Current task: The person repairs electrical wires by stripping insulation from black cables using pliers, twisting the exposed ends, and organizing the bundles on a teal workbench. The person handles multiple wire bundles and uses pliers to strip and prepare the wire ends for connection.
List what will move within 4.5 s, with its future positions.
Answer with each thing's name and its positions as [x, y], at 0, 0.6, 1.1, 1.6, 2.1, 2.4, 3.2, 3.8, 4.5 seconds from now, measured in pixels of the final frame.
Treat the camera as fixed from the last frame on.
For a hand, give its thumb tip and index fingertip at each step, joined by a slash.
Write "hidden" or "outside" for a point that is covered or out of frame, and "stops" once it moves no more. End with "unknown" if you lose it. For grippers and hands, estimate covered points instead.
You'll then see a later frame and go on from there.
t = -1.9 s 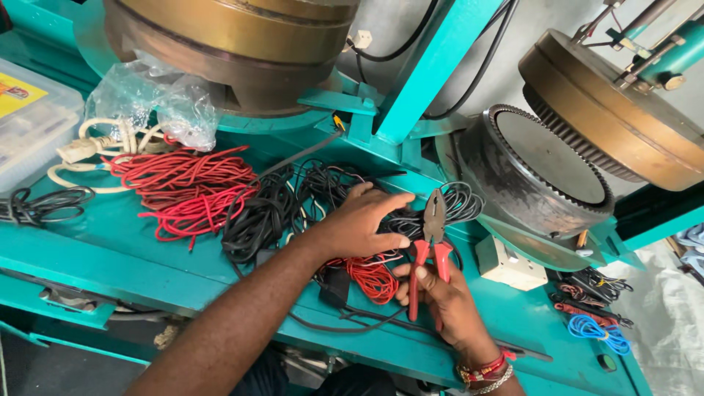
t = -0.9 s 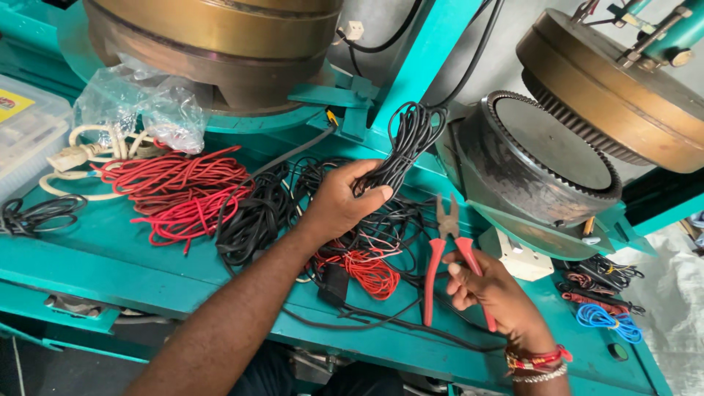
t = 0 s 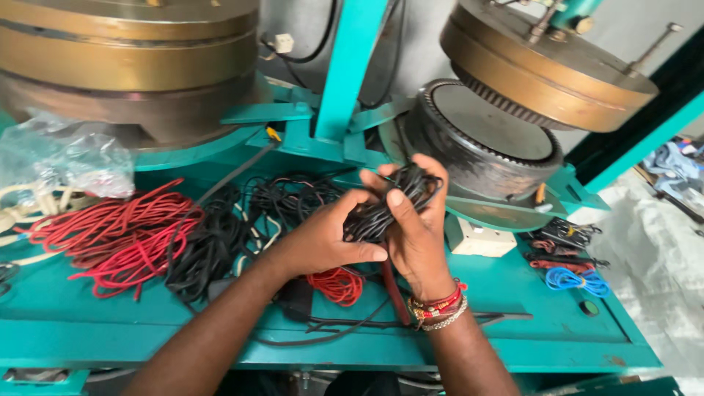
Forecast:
thick coiled black cable bundle: [391, 205] [486, 235] [578, 267] [615, 251] [584, 249] stops
left hand: [381, 257]/[380, 208] [439, 251]/[437, 229] [531, 285]/[527, 246] [561, 257]/[580, 236] [554, 277]/[556, 240] [545, 277]/[552, 243] [520, 292]/[527, 256] [435, 262]/[438, 235] [351, 200]/[352, 190]
right hand: [402, 192]/[421, 154] [538, 202]/[525, 187] [598, 292]/[605, 254] [639, 277]/[645, 258] [584, 284]/[595, 254] [580, 288]/[590, 258] [567, 294]/[588, 263] [565, 295]/[575, 274] [455, 246]/[450, 238]

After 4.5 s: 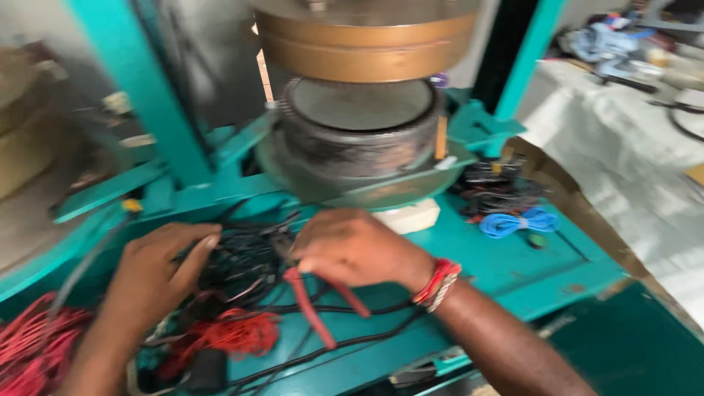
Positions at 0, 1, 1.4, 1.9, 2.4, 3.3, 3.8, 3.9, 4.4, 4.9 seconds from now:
thin black cable with plug: hidden [161, 255] [212, 225] [219, 207] [204, 201] [174, 205] [231, 149] [213, 166] [210, 192] [248, 206]
left hand: [207, 248]/[209, 235] [111, 223]/[133, 216] [172, 243]/[174, 230] [130, 235]/[119, 219] [79, 226]/[54, 216] outside [120, 228]/[144, 221] [60, 225]/[100, 216] [20, 225]/[65, 215] [252, 251]/[246, 228]
right hand: [304, 270]/[304, 260] [225, 296]/[206, 253] [267, 212]/[261, 190] [292, 184]/[287, 159] [300, 177]/[295, 147] [275, 190]/[272, 187] [337, 133]/[331, 144] [308, 158]/[305, 156] [291, 181]/[287, 175] [297, 166]/[293, 163]

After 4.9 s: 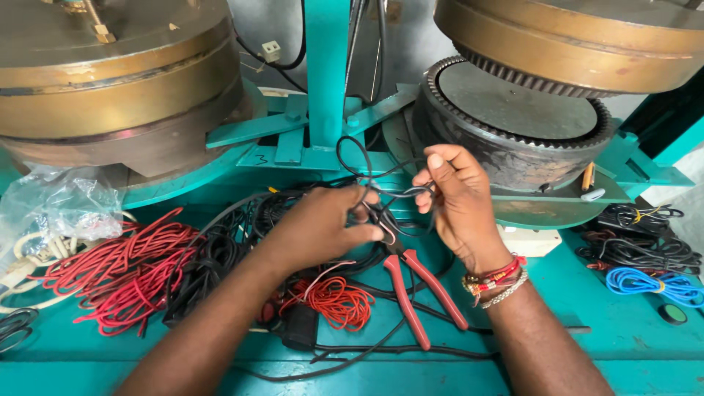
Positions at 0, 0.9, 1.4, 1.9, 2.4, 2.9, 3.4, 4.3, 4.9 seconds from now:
thin black cable with plug: [383, 187] [392, 195] [417, 154] [416, 173] [383, 167] [388, 200] [382, 211] [411, 225] [421, 206]
left hand: [377, 231]/[372, 208] [233, 136]/[266, 139] [337, 191]/[333, 158] [363, 213]/[360, 164] [327, 175]/[342, 180] [382, 213]/[388, 218] [387, 225]/[400, 212] [400, 242]/[398, 250] [362, 207]/[363, 202]
right hand: [437, 159]/[430, 154] [452, 157]/[448, 145] [460, 157]/[462, 133] [453, 164]/[440, 155] [433, 172]/[434, 183] [412, 180]/[391, 185] [386, 202]/[365, 190] [465, 156]/[444, 159] [494, 140]/[459, 144]

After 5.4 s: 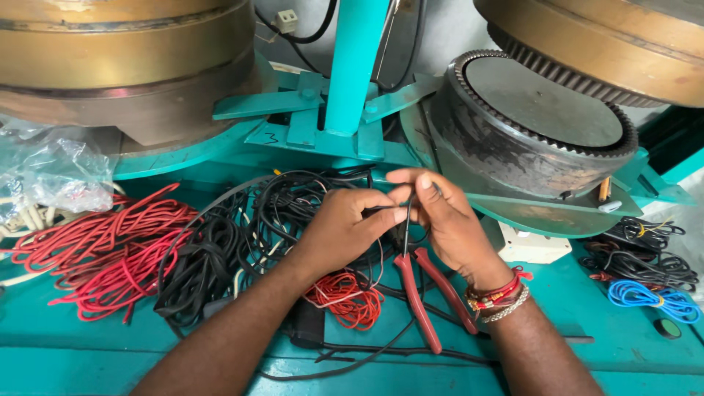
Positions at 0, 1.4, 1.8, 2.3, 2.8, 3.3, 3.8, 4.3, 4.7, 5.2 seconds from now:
thin black cable with plug: [410, 208] [454, 191] [458, 212] [475, 210] [406, 218] [457, 193] [442, 185] [517, 187] [448, 195] [429, 191]
left hand: [399, 215]/[396, 217] [401, 246]/[390, 254] [404, 242]/[395, 244] [373, 205]/[362, 199] [384, 192]/[372, 199] [369, 183]/[365, 176] [414, 234]/[405, 231] [396, 225]/[395, 215] [381, 196]/[385, 183] [367, 180]/[377, 169]
right hand: [424, 178]/[391, 177] [504, 152]/[460, 145] [534, 147]/[498, 156] [508, 142]/[480, 163] [418, 180]/[393, 199] [488, 152]/[463, 169] [425, 181]/[434, 162] [573, 134]/[541, 134] [424, 175]/[419, 192] [410, 183]/[398, 178]

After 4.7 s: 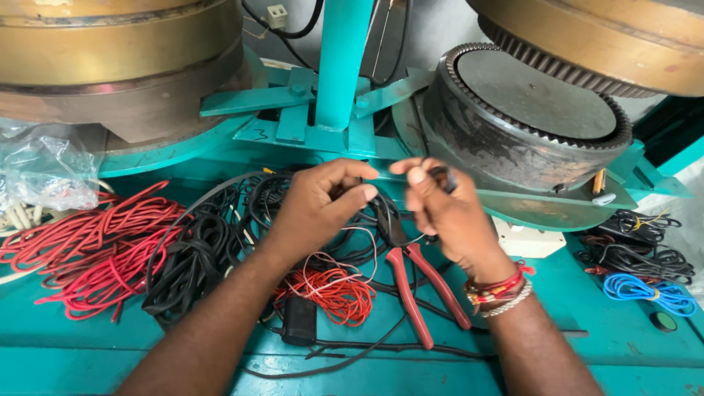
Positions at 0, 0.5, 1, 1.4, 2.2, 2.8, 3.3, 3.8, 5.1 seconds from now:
thin black cable with plug: [438, 189] [419, 186] [413, 194] [422, 191] [415, 203] [396, 196] [407, 209] [405, 201] [269, 110]
left hand: [371, 192]/[375, 178] [357, 175]/[367, 165] [389, 207]/[396, 177] [402, 215]/[395, 175] [401, 229]/[389, 218] [391, 220]/[386, 218] [390, 238]/[384, 233] [399, 231]/[376, 215] [274, 115]/[287, 137]
right hand: [414, 170]/[410, 187] [400, 178]/[389, 173] [409, 175]/[400, 171] [422, 171]/[402, 167] [431, 173]/[402, 196] [422, 177]/[384, 171] [383, 211]/[404, 197] [403, 170]/[414, 188] [309, 256]/[278, 241]

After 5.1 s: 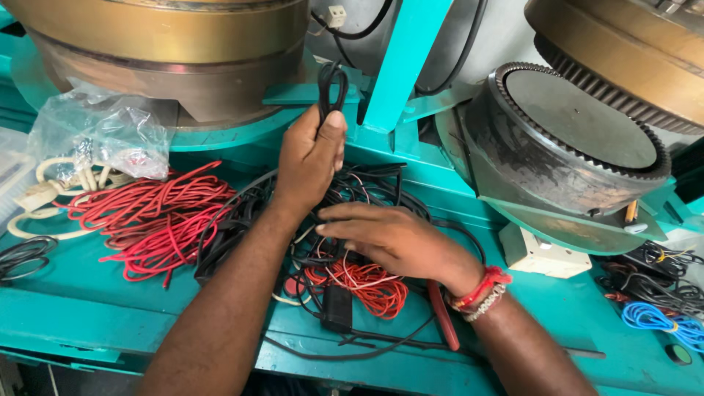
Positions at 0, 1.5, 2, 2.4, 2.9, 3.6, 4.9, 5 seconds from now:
thin black cable with plug: [331, 108] [331, 121] [373, 153] [379, 157] [386, 173] [416, 151] [393, 151] [396, 152]
thin metal tie wire: hidden [490, 125] [443, 148] [400, 169] [425, 167] hidden [401, 187] [403, 188]
left hand: [337, 114]/[342, 135] [328, 115]/[339, 136] [374, 154]/[375, 177] [380, 160]/[380, 184] [393, 190]/[386, 200] [411, 178]/[390, 174] [394, 160]/[386, 159] [397, 162]/[384, 166]
right hand: [352, 251]/[326, 233] [563, 127]/[560, 142] [418, 181]/[425, 143] [396, 188]/[425, 152] [432, 169]/[440, 168] [437, 175]/[428, 166] [434, 206]/[410, 195] [432, 205]/[411, 195]

